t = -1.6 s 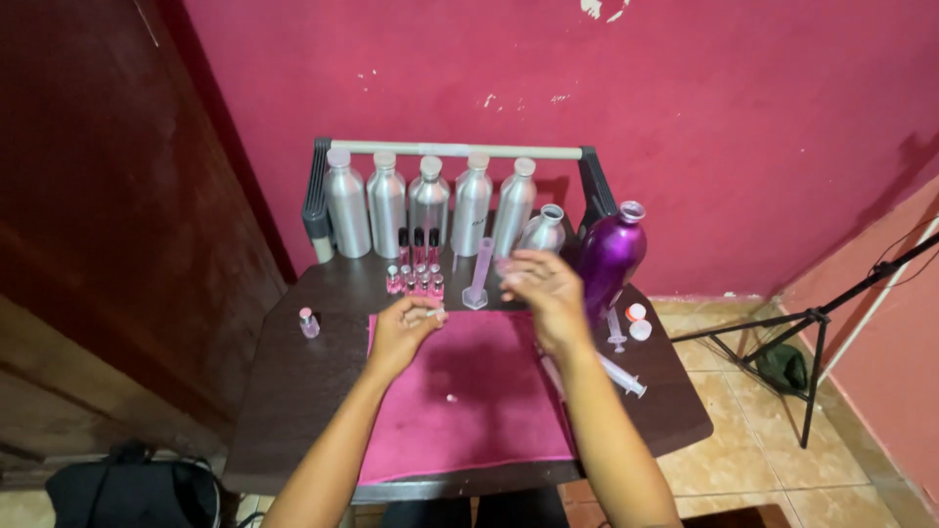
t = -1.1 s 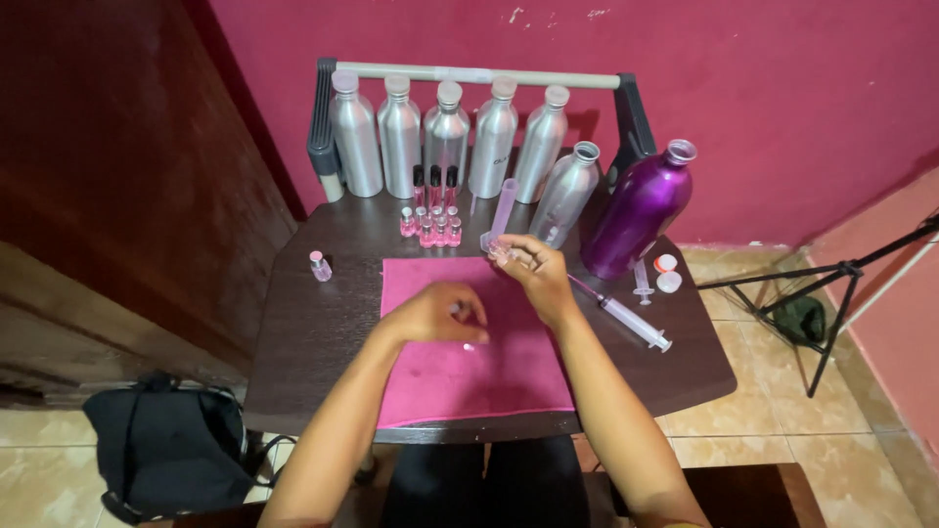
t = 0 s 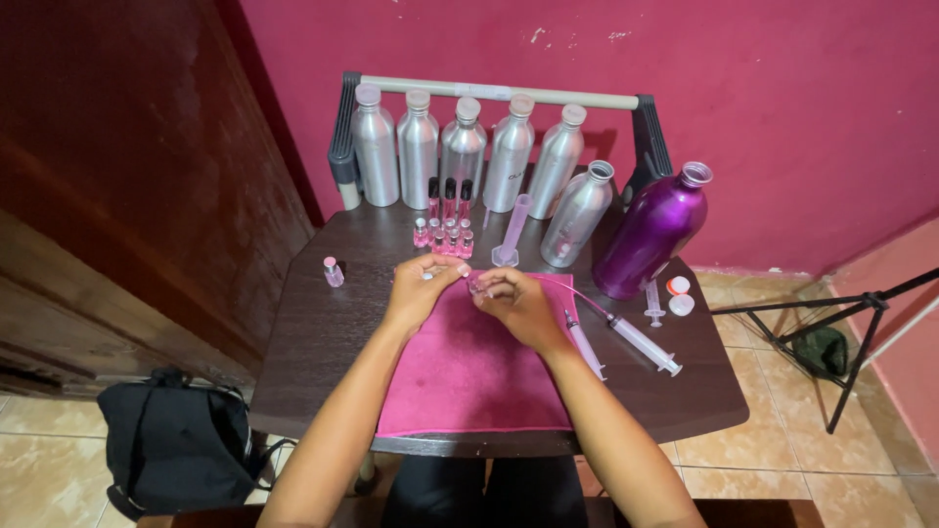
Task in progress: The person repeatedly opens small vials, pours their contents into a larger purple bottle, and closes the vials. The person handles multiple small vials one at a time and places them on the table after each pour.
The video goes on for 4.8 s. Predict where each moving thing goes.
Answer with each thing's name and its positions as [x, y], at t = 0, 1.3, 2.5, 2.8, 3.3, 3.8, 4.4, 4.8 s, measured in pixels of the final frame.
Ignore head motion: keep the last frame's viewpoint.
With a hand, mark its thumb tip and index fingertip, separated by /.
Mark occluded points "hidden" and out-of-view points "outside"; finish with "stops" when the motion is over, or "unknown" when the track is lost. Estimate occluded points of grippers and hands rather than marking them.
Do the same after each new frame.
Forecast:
small clear glass vial: [480, 285] [487, 290] [488, 294] [485, 287] [489, 291] [480, 283] [327, 298] [328, 297]
silver vial cap: [427, 274] [430, 282] [434, 287] [444, 284] [459, 280] [459, 279] [322, 290] [323, 288]
left hand: [464, 266]/[462, 256] [467, 294]/[466, 281] [465, 290]/[471, 282] [433, 282]/[458, 261] [468, 294]/[466, 258] [474, 292]/[474, 259] [338, 303]/[310, 271] [344, 310]/[286, 274]
right hand: [476, 302]/[480, 275] [481, 303]/[476, 281] [479, 303]/[474, 283] [482, 298]/[479, 275] [480, 300]/[476, 279] [471, 297]/[481, 268] [461, 319]/[459, 291] [464, 316]/[462, 294]

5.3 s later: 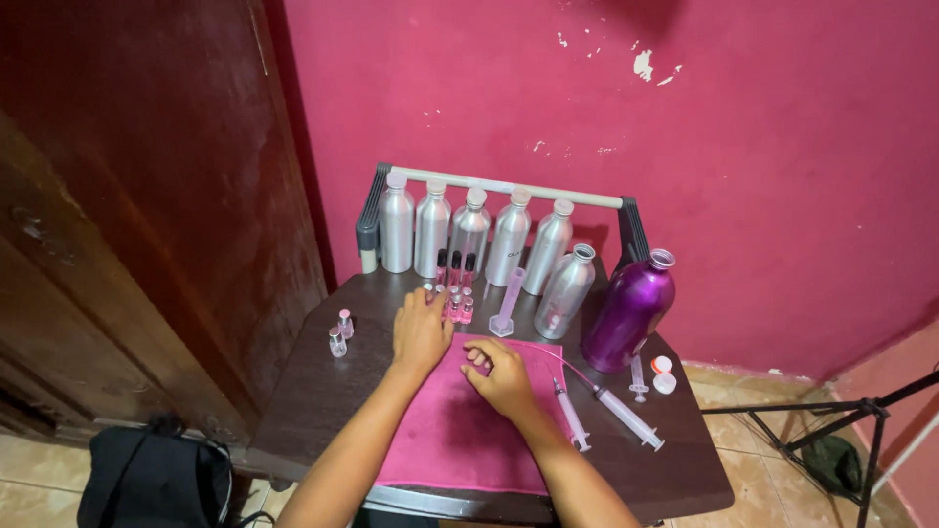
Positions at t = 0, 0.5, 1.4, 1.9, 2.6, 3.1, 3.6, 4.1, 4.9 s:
small clear glass vial: [439, 305] [468, 333] [472, 348] [481, 346] [479, 357] [489, 359] [490, 362] [483, 363] [490, 367]
silver vial cap: [449, 307] [456, 320] [459, 336] [460, 345] [461, 356] [465, 359] stops
pink roller-ball stopper: hidden hidden hidden [472, 337] [472, 352] [478, 356] [478, 357] [474, 359] [481, 362]
left hand: [448, 322]/[445, 295] [464, 328]/[467, 316] [472, 334]/[476, 326] [449, 331]/[464, 340] [475, 360]/[460, 370] [482, 366]/[466, 375] [475, 364]/[467, 378] [476, 372]/[462, 378] [480, 377]/[467, 380]
right hand: [466, 368]/[465, 347] [471, 350]/[482, 318] [465, 358]/[471, 339] [470, 356]/[476, 337] [473, 365]/[468, 350] [483, 362]/[478, 352] [484, 365]/[476, 353] [483, 369]/[474, 356] [486, 366]/[480, 361]

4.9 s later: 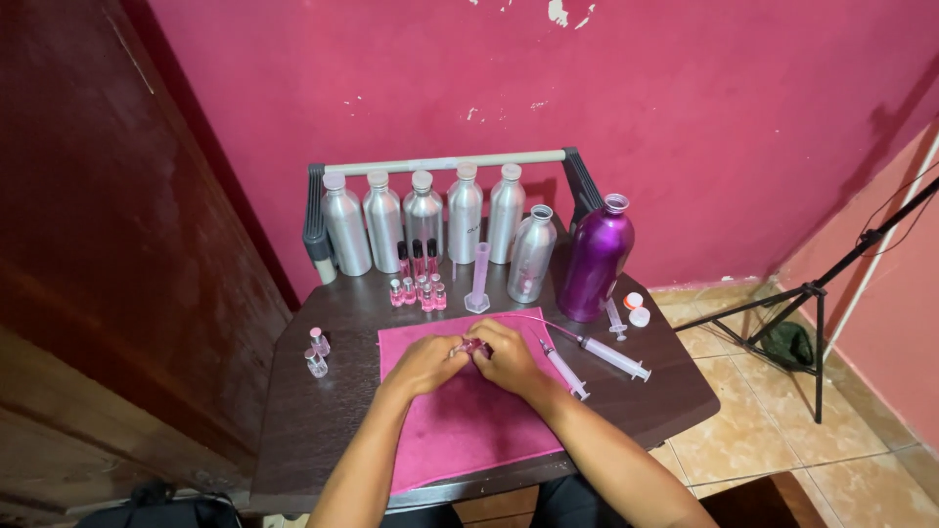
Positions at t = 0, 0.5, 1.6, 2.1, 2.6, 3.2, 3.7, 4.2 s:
small clear glass vial: [477, 346] [472, 344] [610, 251] [641, 192] [631, 181] stops
pink roller-ball stopper: [467, 345] hidden [447, 325] [450, 325] stops
left hand: [469, 359]/[457, 365] [469, 351]/[459, 355] [448, 329]/[442, 340] [452, 329]/[447, 337] stops
right hand: [473, 347]/[466, 344] [472, 346]/[468, 341] [580, 246]/[592, 236] [641, 195]/[630, 183] [642, 176]/[629, 178] [638, 176]/[626, 183] stops

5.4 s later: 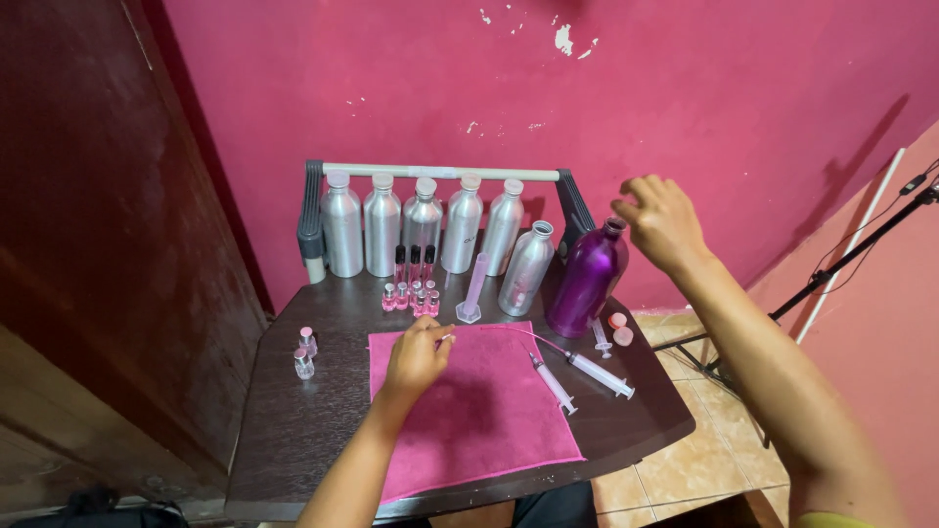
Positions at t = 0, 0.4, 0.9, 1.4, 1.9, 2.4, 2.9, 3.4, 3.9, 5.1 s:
small clear glass vial: [625, 210] [624, 212] [647, 199] [472, 323] [471, 328] [472, 329] [468, 325] [458, 340] [462, 337] [301, 387]
silver vial cap: hidden hidden [429, 334] [412, 330] [419, 331] [421, 335] [408, 316] [439, 332] [442, 324] [297, 380]
pink roller-ball stopper: [449, 336] [449, 336] [448, 326] [443, 315] [453, 323] [455, 327] [452, 319] hidden hidden hidden
left hand: [451, 342]/[454, 333] [452, 340]/[453, 334] [450, 330]/[455, 322] [447, 317]/[444, 306] [457, 326]/[452, 312] [459, 333]/[457, 321] [412, 322]/[419, 311] [442, 314]/[436, 304] [450, 326]/[445, 303] [315, 389]/[279, 363]
right hand: [632, 201]/[619, 210] [629, 206]/[622, 215] [630, 208]/[644, 191] [459, 325]/[463, 308] [464, 334]/[461, 317] [466, 326]/[462, 317] [460, 332]/[461, 313] [447, 349]/[445, 330] [450, 343]/[448, 326] [451, 340]/[454, 318]

